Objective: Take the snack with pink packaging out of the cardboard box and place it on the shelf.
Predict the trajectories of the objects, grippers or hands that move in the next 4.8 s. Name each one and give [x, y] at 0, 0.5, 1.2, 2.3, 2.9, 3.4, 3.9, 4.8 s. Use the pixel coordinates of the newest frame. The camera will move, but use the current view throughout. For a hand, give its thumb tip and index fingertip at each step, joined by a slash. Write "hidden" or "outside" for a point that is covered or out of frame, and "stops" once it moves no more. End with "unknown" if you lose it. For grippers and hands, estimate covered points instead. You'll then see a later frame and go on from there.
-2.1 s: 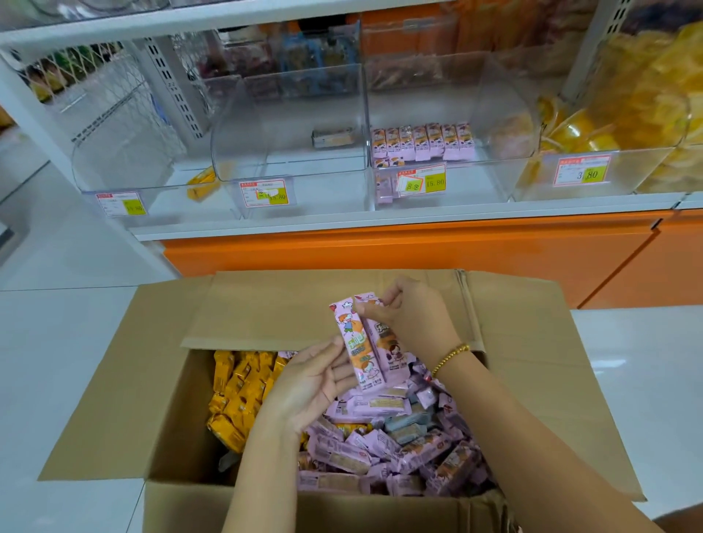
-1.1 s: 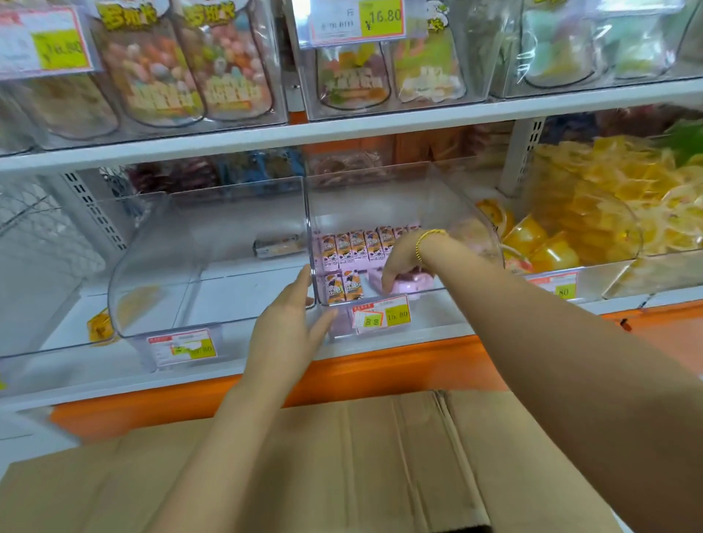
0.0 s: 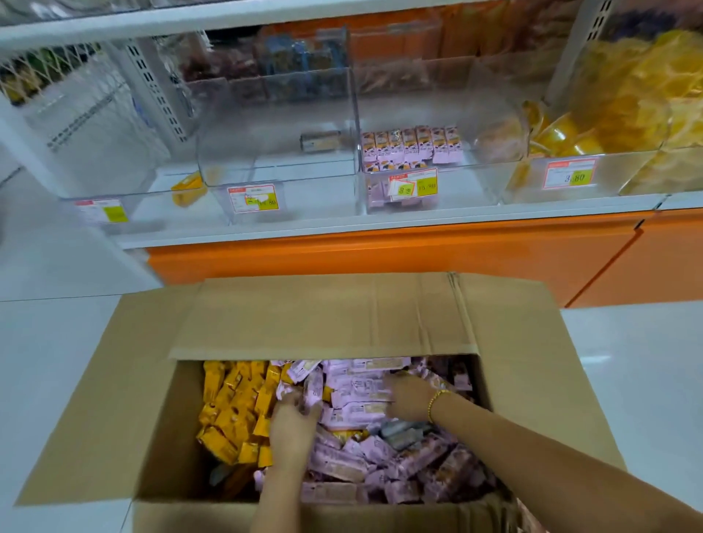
pink snack packet: [314, 389] [304, 392] [364, 365] [431, 160] [457, 188] [441, 186] stops
pink snack packet: hidden [370, 398] [402, 379] [448, 161] [472, 187] [458, 184] stops
left hand: [318, 402]/[305, 395] [297, 404]/[291, 396] [353, 380]/[364, 355] [452, 187]/[444, 173] [408, 190]/[402, 144] [409, 210]/[404, 190] [317, 404]/[320, 408] [382, 396]/[378, 366]
right hand: [389, 406]/[390, 390] [373, 405]/[390, 415] [427, 385]/[407, 359] [421, 170]/[436, 141] [448, 177]/[457, 171] [447, 135]/[451, 144] [381, 396]/[386, 403] [384, 378]/[386, 384]

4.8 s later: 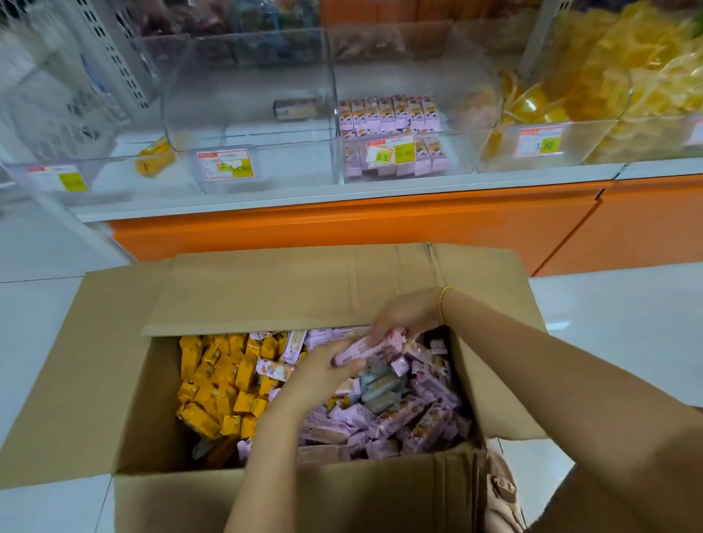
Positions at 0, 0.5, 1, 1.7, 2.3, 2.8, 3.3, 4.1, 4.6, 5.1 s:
pink snack packet: [354, 352] [381, 274] [431, 123] [436, 143] [428, 145] [439, 147] [454, 149] [454, 149] hidden hidden
pink snack packet: [387, 344] [408, 282] [446, 121] [448, 135] [449, 141] [458, 144] [470, 148] [470, 148] hidden hidden
pink snack packet: hidden hidden hidden hidden hidden hidden hidden [391, 274] [400, 87] [404, 117]
pink snack packet: hidden hidden hidden hidden hidden hidden hidden [418, 255] [480, 75] [453, 53]
left hand: [365, 357]/[360, 331] [404, 307]/[404, 294] [454, 172]/[446, 139] [433, 142]/[446, 139] [411, 143]/[428, 135] [409, 106]/[403, 136] [373, 408]/[375, 405] [411, 279]/[399, 275] [412, 81]/[401, 88] [412, 102]/[421, 75]
right hand: [366, 341]/[368, 347] [403, 291]/[405, 292] [423, 144]/[449, 111] [443, 102]/[448, 85] [457, 137]/[438, 126] [454, 109]/[476, 121] [424, 366]/[424, 348] [420, 282]/[408, 261] [472, 74]/[493, 90] [461, 46]/[459, 40]

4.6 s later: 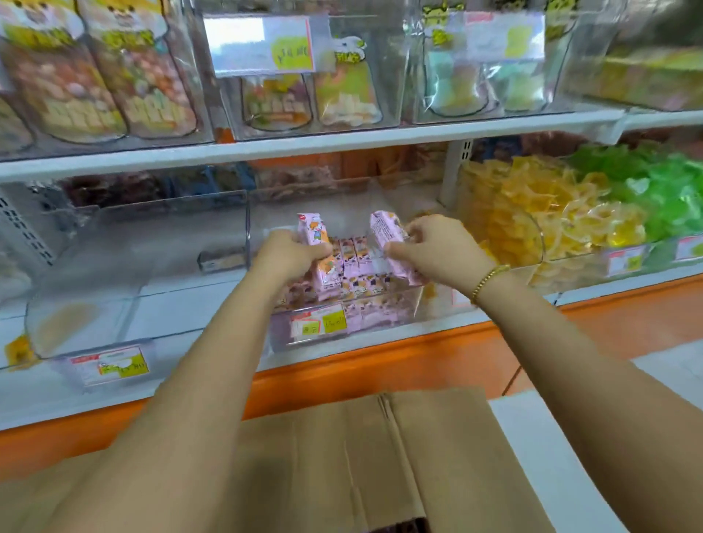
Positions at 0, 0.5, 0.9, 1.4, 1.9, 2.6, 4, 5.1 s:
pink snack packet: [320, 253] [336, 261] [359, 255] hidden hidden hidden hidden hidden
pink snack packet: [395, 246] [369, 215] [367, 226] [359, 252] [355, 249] hidden hidden hidden
left hand: [331, 247]/[321, 252] [341, 248]/[347, 222] [364, 268]/[366, 238] [357, 271]/[352, 238] [359, 264]/[347, 237] [266, 278]/[255, 244] outside outside
right hand: [387, 246]/[411, 257] [375, 211]/[374, 203] [377, 227]/[371, 229] [379, 262]/[381, 258] [369, 244]/[369, 242] [286, 276]/[294, 259] outside [290, 521]/[313, 499]

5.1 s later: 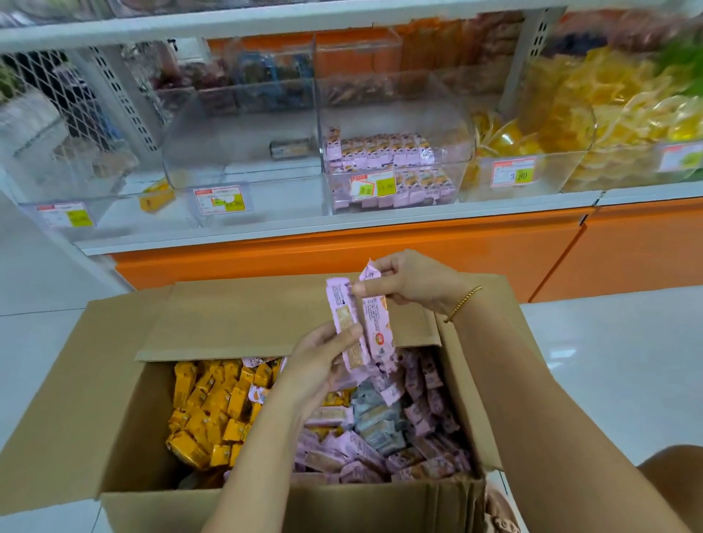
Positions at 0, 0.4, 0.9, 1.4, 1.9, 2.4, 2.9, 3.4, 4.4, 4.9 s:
pink snack packet: [347, 324] [366, 289] [370, 268] [369, 242] [373, 109] [347, 141] stops
pink snack packet: [377, 313] [386, 294] [400, 275] [391, 255] [390, 108] [359, 135] stops
pink snack packet: hidden hidden hidden hidden hidden hidden hidden hidden [355, 355] [339, 317]
pink snack packet: hidden hidden hidden hidden hidden hidden hidden hidden [388, 358] [380, 253]
left hand: [362, 330]/[371, 329] [371, 302]/[381, 299] [363, 274]/[383, 260] [370, 225]/[389, 228] [324, 123]/[320, 115] [323, 143]/[317, 120] [310, 233]/[299, 269] [314, 412]/[322, 388] [351, 360]/[364, 357] [331, 317]/[345, 310]
right hand: [349, 289]/[364, 287] [363, 262]/[378, 271] [399, 241]/[394, 234] [402, 232]/[362, 194] [386, 128]/[405, 112] [353, 130]/[355, 122] [339, 204]/[359, 220] [400, 405]/[387, 372] [372, 319]/[403, 335] [400, 276]/[407, 259]

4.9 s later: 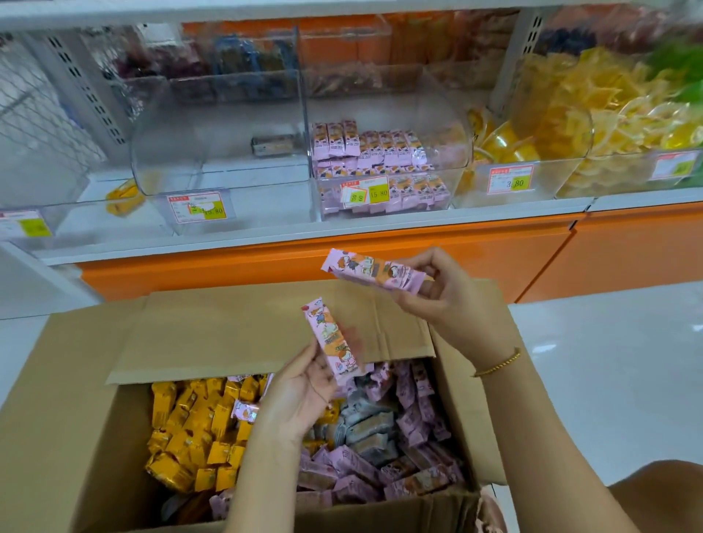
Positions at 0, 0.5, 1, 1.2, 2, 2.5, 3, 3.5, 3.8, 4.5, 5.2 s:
pink snack packet: [332, 340] [314, 305] [355, 162] [380, 126] [365, 136] stops
pink snack packet: [376, 271] [335, 287] [372, 154] [394, 120] [379, 135] stops
pink snack packet: hidden hidden hidden hidden hidden hidden [305, 419] [306, 356] [294, 337] [303, 329] [396, 117]
pink snack packet: hidden hidden hidden hidden hidden hidden [354, 428] [350, 307] [336, 304] [325, 302] [410, 113]
left hand: [324, 344]/[337, 329] [309, 310]/[326, 301] [318, 180]/[324, 168] [318, 164]/[300, 137] [281, 228]/[286, 261] [287, 456]/[294, 443] [303, 424]/[290, 442] [315, 385]/[327, 365] [320, 348]/[306, 343] [309, 328]/[310, 326] [325, 158]/[310, 129]
right hand: [397, 296]/[405, 278] [359, 317]/[342, 280] [356, 184]/[377, 151] [379, 132]/[397, 139] [335, 200]/[361, 213] [354, 444]/[340, 424] [356, 429]/[351, 411] [355, 340]/[356, 301] [344, 337]/[342, 305] [339, 338]/[331, 308] [396, 122]/[419, 114]

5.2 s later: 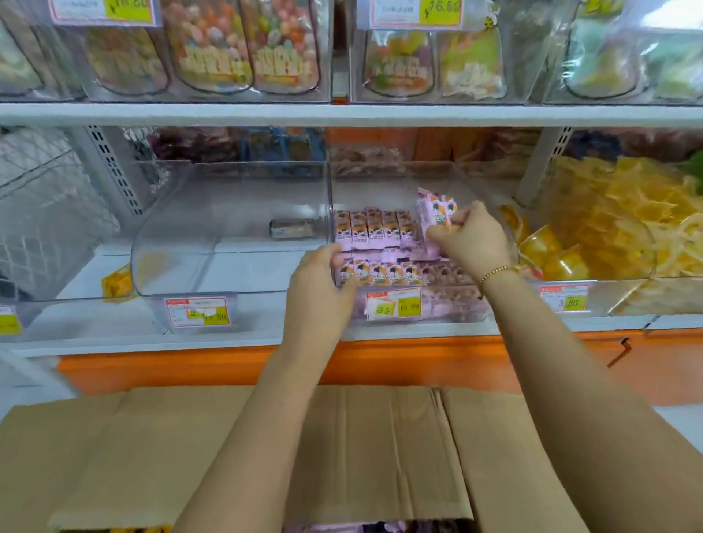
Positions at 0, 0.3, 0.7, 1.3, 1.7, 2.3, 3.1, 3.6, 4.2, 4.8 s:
pink snack packet: [445, 217] [440, 222] [435, 227] stops
pink snack packet: hidden hidden hidden hidden outside outside [275, 493] [316, 520] [424, 248] [347, 266]
pink snack packet: hidden hidden hidden hidden outside [379, 520] [331, 478] [333, 470] [451, 246] [363, 274]
left hand: [351, 268]/[337, 234] [335, 268]/[330, 243] [340, 282]/[332, 258] outside outside outside [278, 493]/[281, 487] [305, 525]/[279, 509] [373, 265]/[373, 252] [338, 271]/[335, 245]
right hand: [431, 227]/[455, 220] [418, 219]/[435, 219] [438, 223]/[431, 234] outside outside [403, 486]/[388, 485] [361, 516]/[367, 451] [371, 504]/[353, 476] [430, 280]/[446, 238] [349, 254]/[364, 275]

